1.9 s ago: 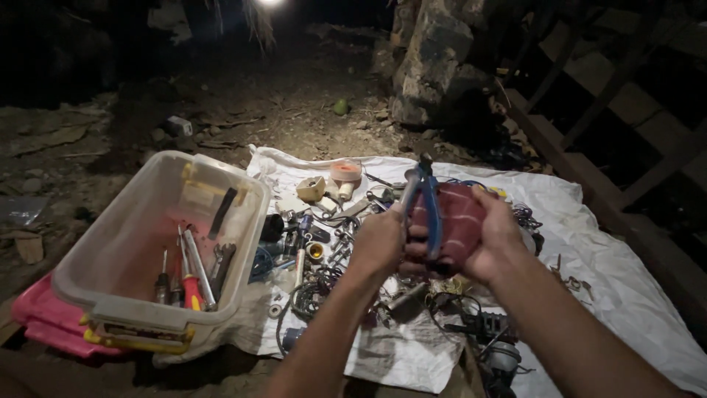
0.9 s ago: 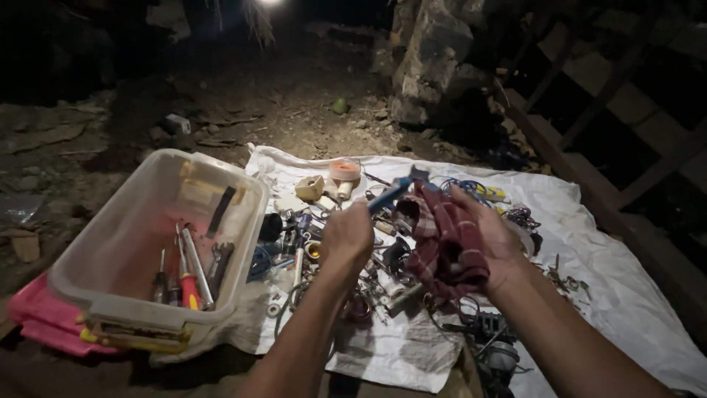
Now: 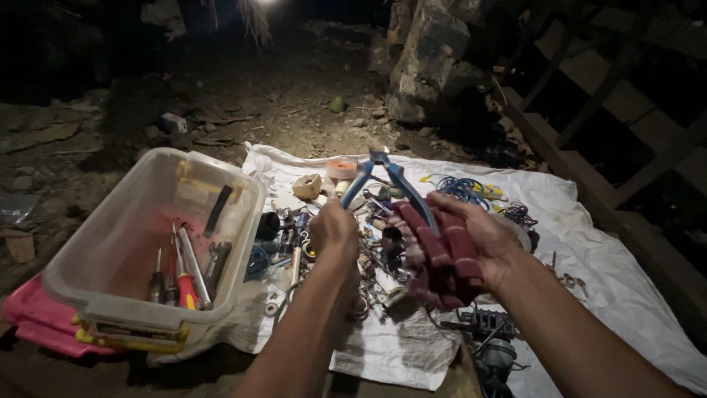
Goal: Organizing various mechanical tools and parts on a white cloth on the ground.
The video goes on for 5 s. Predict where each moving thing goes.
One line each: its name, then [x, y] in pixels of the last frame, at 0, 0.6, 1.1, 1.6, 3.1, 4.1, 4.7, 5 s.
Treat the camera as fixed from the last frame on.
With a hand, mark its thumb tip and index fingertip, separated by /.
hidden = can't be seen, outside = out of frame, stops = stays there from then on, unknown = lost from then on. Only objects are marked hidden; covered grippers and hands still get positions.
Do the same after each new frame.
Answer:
blue-handled cutting pliers: [380, 181] [421, 212] [429, 207] [419, 192] [420, 198] [354, 201] [366, 192] [399, 202]
maroon plaid rag: [440, 252] [432, 237] [448, 223] [434, 222] [437, 224] [416, 246] [396, 351] [400, 350]
left hand: [330, 201]/[349, 220] [375, 216]/[390, 244] [399, 224]/[405, 227] [417, 238]/[386, 196] [428, 228]/[387, 209] [368, 216]/[355, 238] [365, 195]/[373, 204] [381, 201]/[409, 203]
right hand: [432, 194]/[405, 208] [445, 188]/[420, 198] [480, 188]/[446, 191] [455, 183]/[415, 183] [456, 188]/[412, 187] [432, 215]/[410, 215] [407, 343]/[411, 312] [441, 187]/[407, 204]

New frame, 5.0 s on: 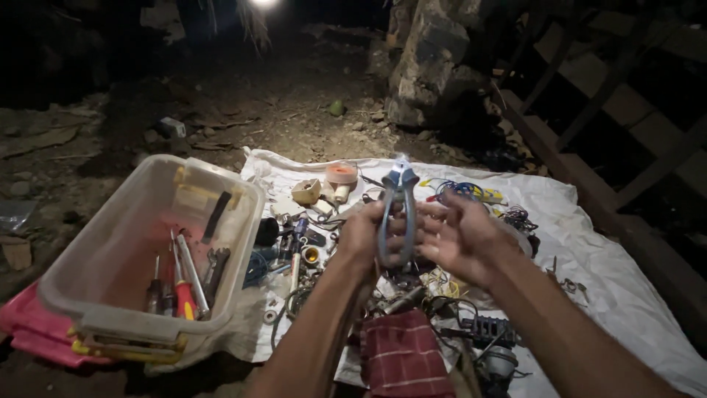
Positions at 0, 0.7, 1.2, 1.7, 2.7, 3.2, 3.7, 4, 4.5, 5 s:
blue-handled cutting pliers: [399, 207] [415, 220] [395, 220] [230, 183] [196, 235] [197, 237] [205, 266] stops
left hand: [381, 205]/[409, 207] [394, 219]/[425, 230] [407, 246]/[386, 245] [266, 199]/[242, 205] [221, 244]/[186, 255] [223, 259]/[188, 261] [271, 210]/[271, 204] [336, 232]/[336, 220] [372, 259]/[368, 252] [375, 257]/[371, 257]
right hand: [441, 192]/[407, 208] [465, 179]/[421, 190] [429, 195]/[406, 204] [404, 209]/[377, 213] [407, 222]/[386, 228] [408, 222]/[388, 228] [398, 254]/[394, 261] [399, 264]/[394, 258] [405, 236]/[407, 238] [413, 230]/[400, 223]

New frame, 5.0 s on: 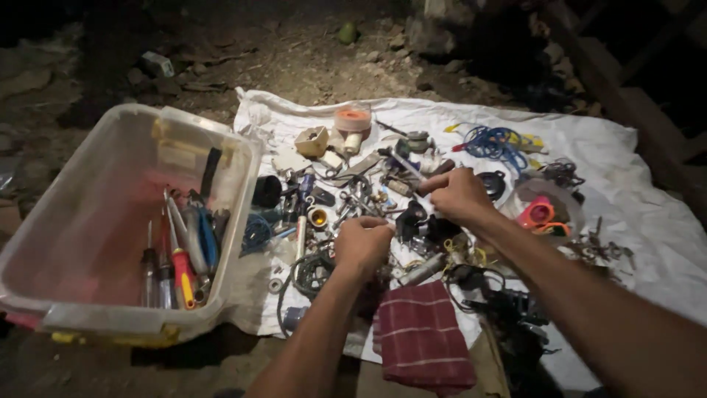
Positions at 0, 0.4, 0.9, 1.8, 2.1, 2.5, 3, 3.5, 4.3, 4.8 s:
maroon plaid rag: [423, 336] [423, 336] [403, 334] [446, 219] [419, 229] [456, 225] [483, 210] [426, 232] [502, 202] [475, 214]
silver ring wrench: [411, 169] [381, 190] [352, 203] [438, 212] [405, 234] [451, 276] [470, 301] [420, 229] [478, 298] [468, 280]
left hand: [391, 231]/[386, 229] [407, 213]/[398, 218] [364, 224]/[373, 228] [430, 241]/[430, 235] [415, 259]/[409, 261] [427, 286]/[419, 287] [439, 300]/[433, 301] [411, 261]/[366, 253] [444, 297]/[424, 310] [444, 286]/[429, 300]
right hand: [437, 198]/[422, 188] [409, 240]/[407, 233] [420, 342]/[415, 279] [454, 228]/[436, 212] [435, 258]/[408, 247] [485, 244]/[473, 214] [513, 230]/[508, 196] [449, 256]/[425, 225] [530, 227]/[531, 207] [505, 238]/[504, 195]

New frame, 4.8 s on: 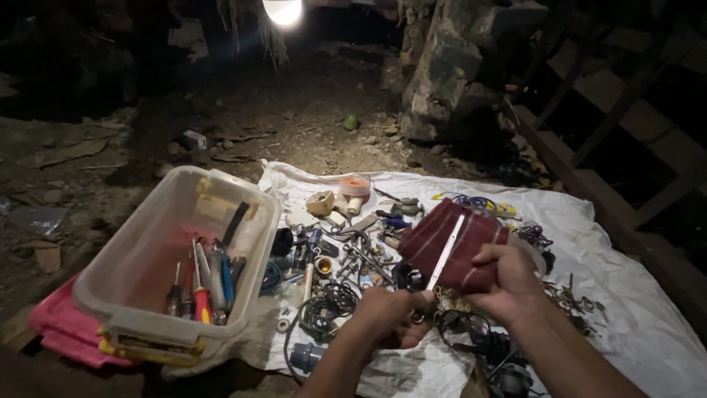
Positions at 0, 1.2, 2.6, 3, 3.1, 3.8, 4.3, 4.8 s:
maroon plaid rag: [455, 245] [491, 217] [442, 235] [438, 242] [438, 245] [486, 228] [428, 245] [485, 225]
silver ring wrench: [442, 261] [448, 237] [443, 221] [438, 228] [437, 227] [451, 246] [430, 215] [456, 243]
left hand: [432, 299]/[421, 314] [410, 263]/[401, 295] [416, 251]/[403, 290] [425, 255]/[401, 275] [428, 263]/[392, 250] [425, 273]/[404, 279] [412, 248]/[374, 243] [425, 273]/[383, 258]
right hand: [477, 258]/[476, 230] [512, 231]/[512, 209] [460, 244]/[462, 222] [443, 231]/[440, 228] [441, 232]/[434, 223] [502, 215]/[502, 209] [437, 232]/[427, 225] [502, 218]/[507, 214]

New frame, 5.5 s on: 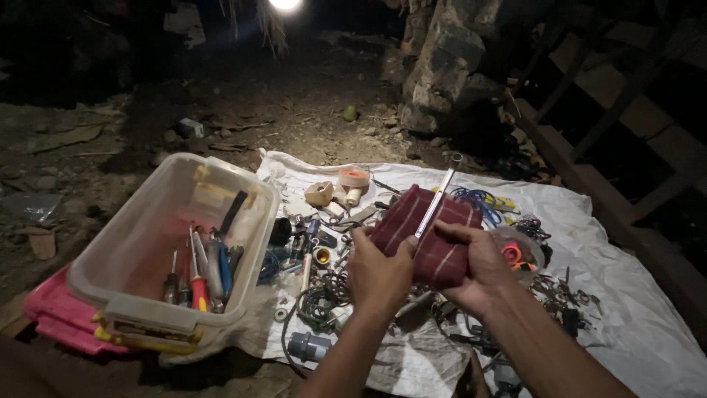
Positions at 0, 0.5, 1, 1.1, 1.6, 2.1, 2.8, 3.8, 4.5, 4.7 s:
maroon plaid rag: [429, 234] [451, 228] [460, 226] [442, 229] [436, 237] [475, 228] [440, 240] [478, 231] [429, 244] [424, 246]
silver ring wrench: [432, 207] [446, 223] [449, 226] [440, 216] [439, 220] [460, 237] [441, 226] [455, 245] [412, 220] [407, 220]
left hand: [413, 241]/[370, 233] [436, 263]/[402, 246] [428, 261]/[395, 256] [426, 248]/[384, 247] [426, 243]/[378, 234] [439, 271]/[387, 252] [433, 254]/[386, 228] [415, 278]/[405, 275] [412, 257]/[382, 230] [400, 257]/[382, 239]
right hand: [437, 224]/[434, 214] [464, 217]/[462, 211] [475, 219]/[487, 217] [457, 220]/[456, 214] [441, 231]/[443, 225] [482, 220]/[490, 218] [436, 232]/[435, 227] [481, 219]/[488, 215] [415, 246]/[411, 235] [413, 246]/[410, 236]

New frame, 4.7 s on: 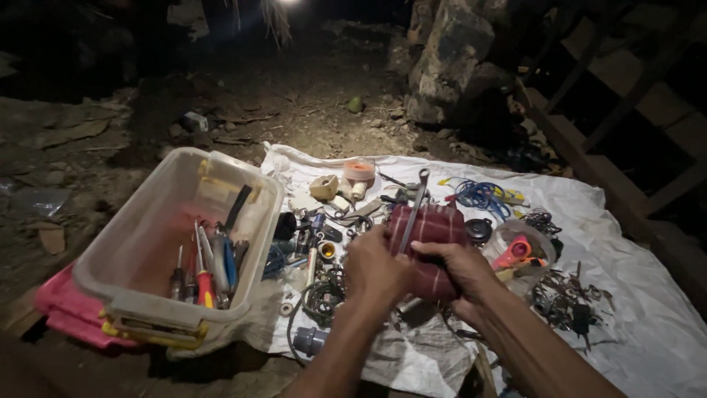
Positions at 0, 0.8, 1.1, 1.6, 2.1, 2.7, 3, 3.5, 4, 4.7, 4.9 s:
maroon plaid rag: [429, 245] [443, 259] [433, 301] [429, 315] [430, 319] [432, 322] [435, 323] [438, 319] [450, 250] [488, 224] [467, 230]
silver ring wrench: [411, 219] [221, 204] [199, 243] [188, 259] [206, 253] [203, 268] stops
silver ring wrench: hidden [373, 244] [373, 244] [373, 244] [373, 244] [373, 239] [372, 237] [395, 249] [437, 216] [466, 245] [467, 235]
left hand: [404, 257]/[386, 238] [268, 207]/[271, 208] [262, 204]/[263, 205] [257, 212]/[252, 212] [255, 199]/[243, 194] [377, 254]/[380, 233] [371, 281]/[377, 245] [366, 262]/[363, 256] [427, 236]/[427, 242] [433, 274]/[394, 273] [446, 259]/[396, 265]
right hand: [417, 245]/[414, 234] [446, 251]/[444, 239] [432, 297]/[435, 291] [430, 308]/[422, 307] [432, 312]/[425, 313] [435, 318]/[429, 315] [436, 318]/[429, 316] [440, 311]/[429, 308] [460, 260]/[432, 244] [514, 216]/[504, 206] [484, 215]/[478, 206]

